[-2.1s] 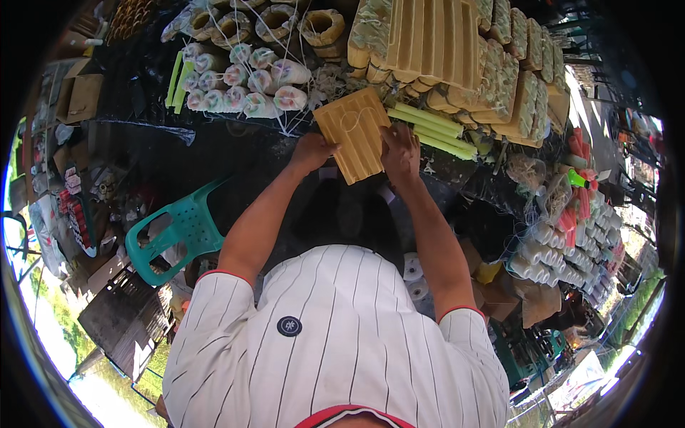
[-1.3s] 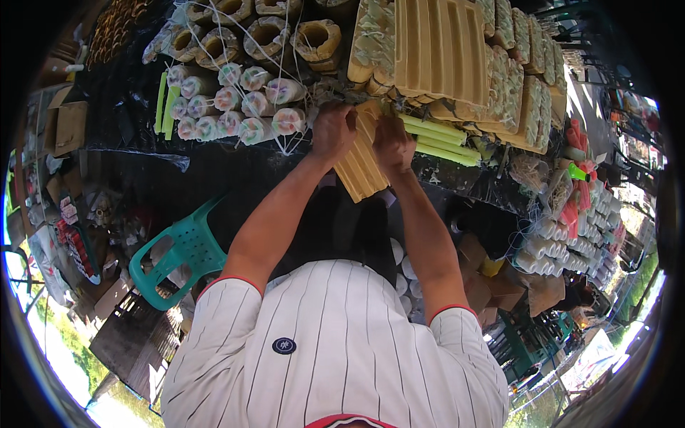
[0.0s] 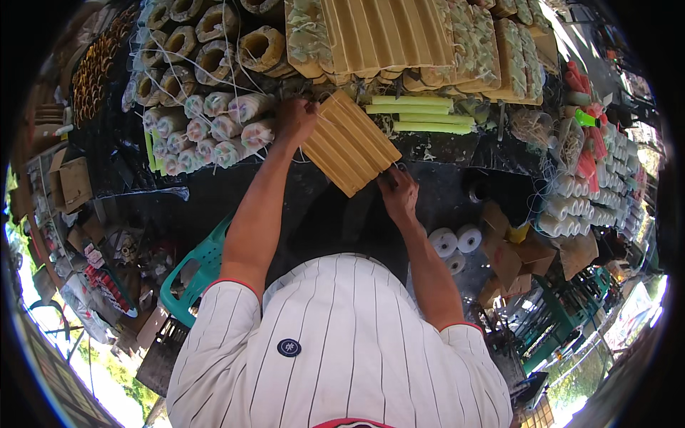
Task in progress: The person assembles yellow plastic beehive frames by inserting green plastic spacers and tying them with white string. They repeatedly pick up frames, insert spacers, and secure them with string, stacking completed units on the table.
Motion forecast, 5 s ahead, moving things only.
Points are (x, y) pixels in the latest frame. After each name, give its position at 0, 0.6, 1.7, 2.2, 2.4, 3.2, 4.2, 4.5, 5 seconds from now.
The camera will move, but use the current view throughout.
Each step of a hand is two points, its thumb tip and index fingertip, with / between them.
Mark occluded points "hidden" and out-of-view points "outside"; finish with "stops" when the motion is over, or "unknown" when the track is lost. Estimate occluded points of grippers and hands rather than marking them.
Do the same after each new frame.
white wick string: hidden hidden (316, 212) (326, 197) (345, 197) (343, 163) (331, 148) (336, 147) (330, 154)
left hand: (314, 103)/(311, 109) (319, 95)/(315, 100) (247, 188)/(272, 193) (204, 155)/(207, 156) (226, 152)/(222, 154) (304, 133)/(301, 136) (295, 112)/(294, 110) (300, 108)/(300, 106) (297, 136)/(296, 129)
right hand: (384, 181)/(389, 173) (382, 173)/(385, 172) (352, 195)/(334, 203) (391, 187)/(385, 209) (407, 188)/(399, 210) (379, 190)/(374, 199) (366, 171)/(357, 175) (367, 170)/(360, 173) (367, 178)/(369, 176)

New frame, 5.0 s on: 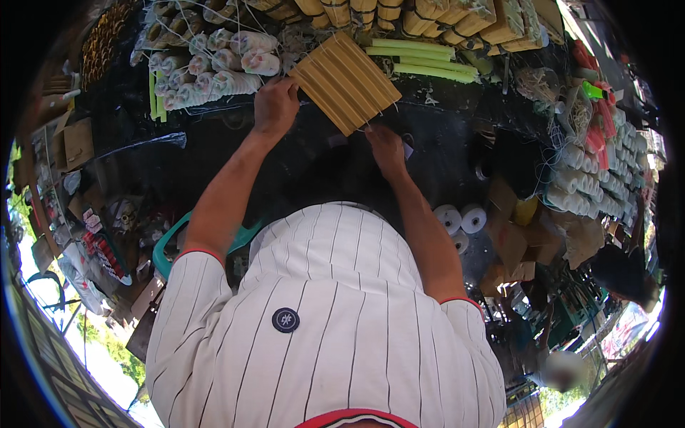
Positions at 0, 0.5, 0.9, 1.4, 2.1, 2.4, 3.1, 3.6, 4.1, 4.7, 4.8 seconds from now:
yellow grooved mold half: outside outside outside outside outside outside outside outside (524, 25) (345, 92) (345, 86)
left hand: (296, 80)/(296, 73) (300, 71)/(293, 72) (302, 69)/(300, 74) (305, 73)/(298, 76) outside/(342, 7) outside/(349, 16) outside/(353, 0) (409, 16)/(415, 23) (435, 124)/(420, 105) (344, 113)/(331, 120) (347, 110)/(334, 117)
right hand: (367, 131)/(370, 131) (373, 140)/(381, 135) (373, 138)/(383, 133) (388, 136)/(396, 130) (420, 42)/(422, 34) (412, 19)/(400, 28) (388, 10)/(382, 13) (464, 77)/(442, 78) (488, 3)/outside (358, 83)/(374, 71) (359, 80)/(374, 67)

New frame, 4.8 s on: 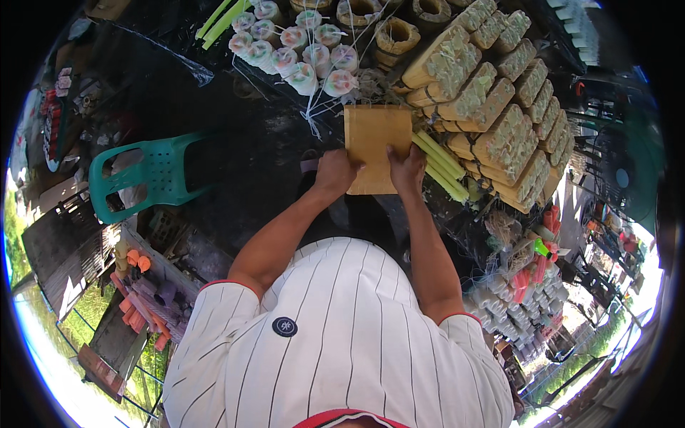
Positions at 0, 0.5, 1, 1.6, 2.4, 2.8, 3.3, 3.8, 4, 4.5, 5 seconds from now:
yellow grooved mold half: (378, 107) (373, 148) (366, 158) (372, 173) (399, 187) (377, 172) (366, 169) (370, 154) (395, 152) stops
yellow grooved mold half: (378, 151) (377, 147) (368, 159) (386, 187) (419, 206) (395, 190) (379, 184) (382, 170) (405, 168) (404, 174) (401, 170)
black rubber band: hidden hidden hidden hidden (478, 192) (494, 208) (479, 211) (401, 159) (412, 161) (434, 183) (429, 182)
left hand: (362, 166)/(347, 162) (362, 163)/(345, 158) (348, 175)/(337, 151) (359, 198)/(363, 172) (373, 202)/(383, 182) (347, 192)/(356, 168) (333, 182)/(341, 162) (341, 165)/(355, 145) (364, 160)/(379, 144) (372, 162)/(389, 149) (378, 158)/(390, 149)
right hand: (386, 149)/(401, 146) (387, 146)/(405, 143) (377, 162)/(390, 156) (402, 177)/(392, 168) (484, 200)/(487, 200) (499, 211)/(500, 214) (481, 213)/(479, 216) (410, 157)/(407, 161) (407, 160)/(406, 159) (442, 187)/(446, 169) (445, 185)/(447, 173)

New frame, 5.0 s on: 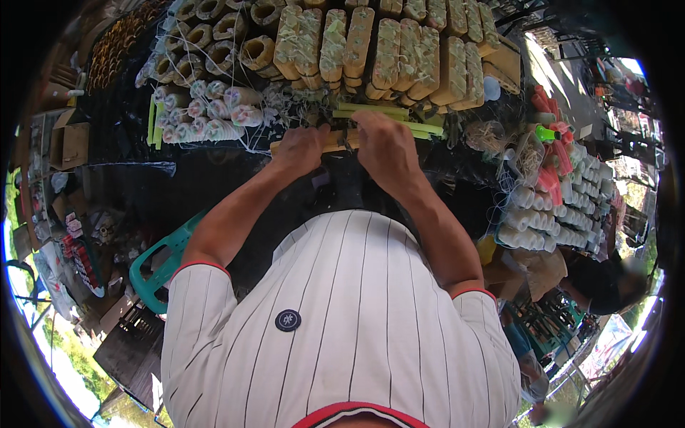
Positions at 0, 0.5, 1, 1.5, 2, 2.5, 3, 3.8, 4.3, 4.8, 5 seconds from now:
yellow grooved mold half: (330, 138) (319, 141) (328, 171) (339, 177) (304, 178) (288, 161) (323, 137) (336, 137) (285, 138) (336, 133) (336, 152)
yellow grooved mold half: (331, 146) (313, 149) (332, 162) (341, 187) (309, 186) (292, 169) (323, 146) (336, 145) (284, 148) (335, 142) (332, 163)
black rubber band: (347, 140) (326, 128) (314, 125) (327, 188) hidden hidden hidden hidden hidden hidden hidden
black rubber band: hidden hidden hidden (449, 130) (456, 120) (351, 142) (359, 136) (370, 152) (337, 142) (340, 138) (325, 160)
left hand: (315, 148)/(320, 135) (304, 161)/(302, 138) (309, 184)/(325, 164) (323, 199)/(331, 178) (290, 202)/(286, 184) (273, 180)/(271, 161) (304, 150)/(315, 130) (322, 142)/(332, 126) (334, 144)/(336, 132) (320, 143)/(329, 128) (316, 166)/(327, 149)
right hand: (362, 133)/(359, 122) (348, 176)/(355, 158) (352, 144)/(334, 158) (441, 146)/(442, 136) (456, 127)/(456, 124) (351, 140)/(347, 139) (361, 131)/(360, 125) (373, 156)/(370, 162) (337, 148)/(338, 148) (394, 177)/(402, 170) (402, 182)/(389, 188)

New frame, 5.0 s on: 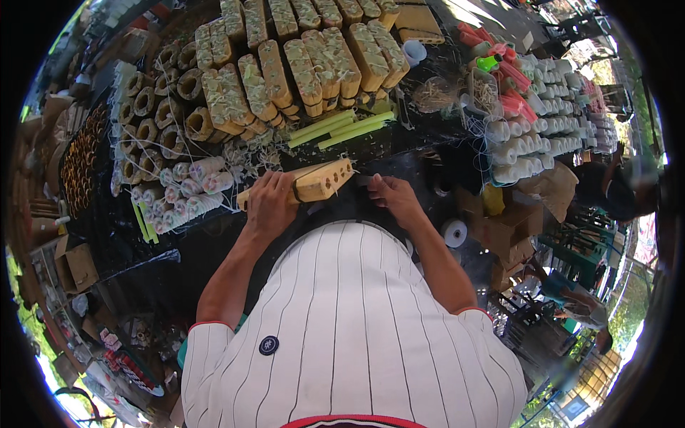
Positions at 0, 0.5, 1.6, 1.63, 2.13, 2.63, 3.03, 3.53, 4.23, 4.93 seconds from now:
yellow grooved mold half: (303, 179) (426, 146) (416, 25) (415, 26) (419, 13) stops
yellow grooved mold half: (305, 189) (438, 144) (414, 19) (413, 20) (417, 7) stops
black rubber band: hidden (431, 96) (407, 4) (408, 5) outside outside outside outside hidden hidden
black rubber band: (296, 189) (440, 188) (420, 33) (419, 34) (423, 26) (423, 26) (423, 26) (423, 26) hidden hidden
bunch of light green candles: (340, 128) (340, 128) (340, 128) (340, 128) (340, 128) (340, 128) (347, 133) (335, 158) (157, 247) (153, 216)
left hand: (292, 198)/(292, 179) (422, 155)/(428, 153) (331, 262)/(317, 256) (331, 264)/(317, 259) (319, 236)/(308, 233) (323, 162)/(317, 143) (330, 143)/(327, 126) (326, 172)/(320, 156) (170, 264)/(158, 257) (147, 224)/(142, 218)
right hand: (374, 176)/(368, 186) (468, 146)/(445, 138) (426, 12)/(422, 20) (426, 12)/(423, 21) (390, 13)/(392, 4) (410, 46)/(413, 39) (372, 136)/(364, 126) (365, 140)/(361, 126) (257, 180)/(264, 182) (216, 119)/(231, 108)

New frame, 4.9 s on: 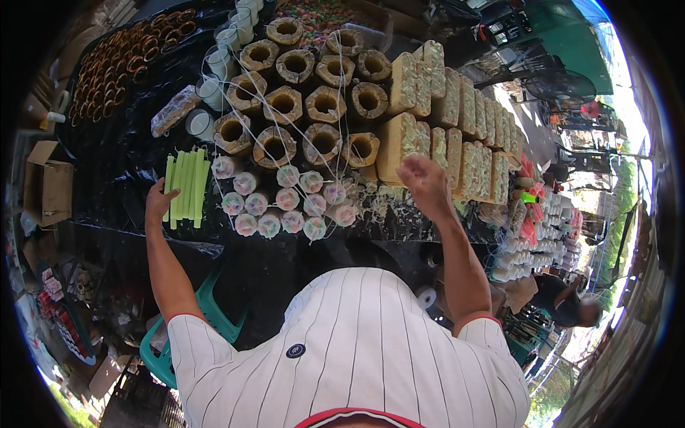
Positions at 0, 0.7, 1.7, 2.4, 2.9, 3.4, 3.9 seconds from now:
left hand: (177, 191)/(169, 179) (212, 216)/(197, 201) (401, 69)/(401, 57) (424, 72)/(422, 51) (403, 69)/(406, 56) (397, 65)/(400, 57) (394, 61)/(394, 53)
right hand: (398, 167)/(403, 161) (423, 51)/(436, 38) (413, 56)/(414, 36) (428, 67)/(425, 63) (409, 55)/(424, 39) (405, 53)/(422, 36) (397, 73)/(396, 62)

